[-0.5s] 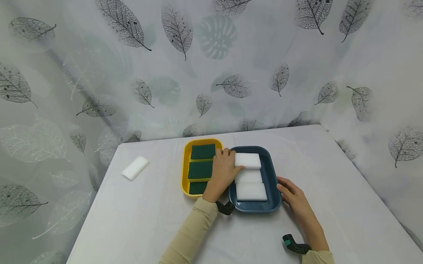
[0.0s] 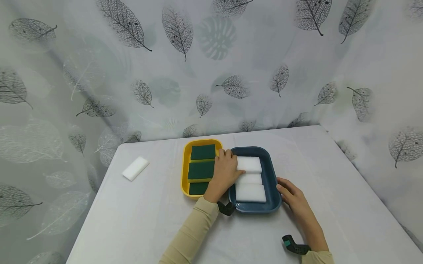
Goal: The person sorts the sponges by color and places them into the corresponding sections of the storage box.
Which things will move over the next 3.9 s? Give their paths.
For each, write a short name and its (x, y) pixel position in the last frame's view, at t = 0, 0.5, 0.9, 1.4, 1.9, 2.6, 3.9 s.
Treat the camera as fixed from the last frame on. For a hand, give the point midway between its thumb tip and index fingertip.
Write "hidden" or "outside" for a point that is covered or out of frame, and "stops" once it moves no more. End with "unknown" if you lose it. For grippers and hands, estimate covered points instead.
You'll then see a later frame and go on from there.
left hand: (241, 166) (241, 167) (241, 167) (239, 164) (224, 159) (188, 151) (123, 165)

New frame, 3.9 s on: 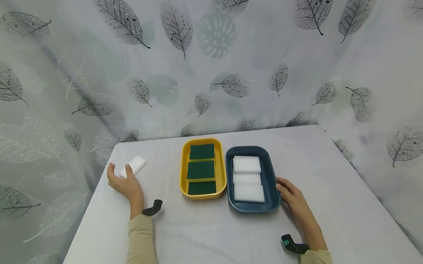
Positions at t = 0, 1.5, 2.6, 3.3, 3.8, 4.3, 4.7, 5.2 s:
white rectangular sponge: (133, 167) (134, 166) (134, 164) (137, 163) (145, 155) (159, 146) (170, 144) (195, 145)
left hand: (120, 164) (128, 171) (128, 169) (132, 166) (141, 157) (155, 152) (166, 150) (189, 151)

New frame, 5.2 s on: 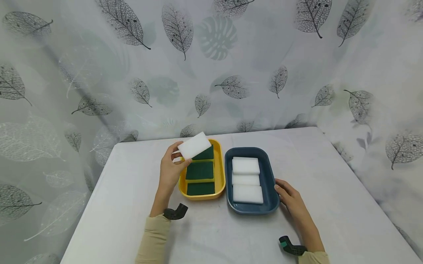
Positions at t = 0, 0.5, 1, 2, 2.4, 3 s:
white rectangular sponge: (194, 146) (213, 152) (229, 160) (249, 181) stops
left hand: (188, 151) (208, 158) (222, 165) (243, 181) (243, 184) (241, 188)

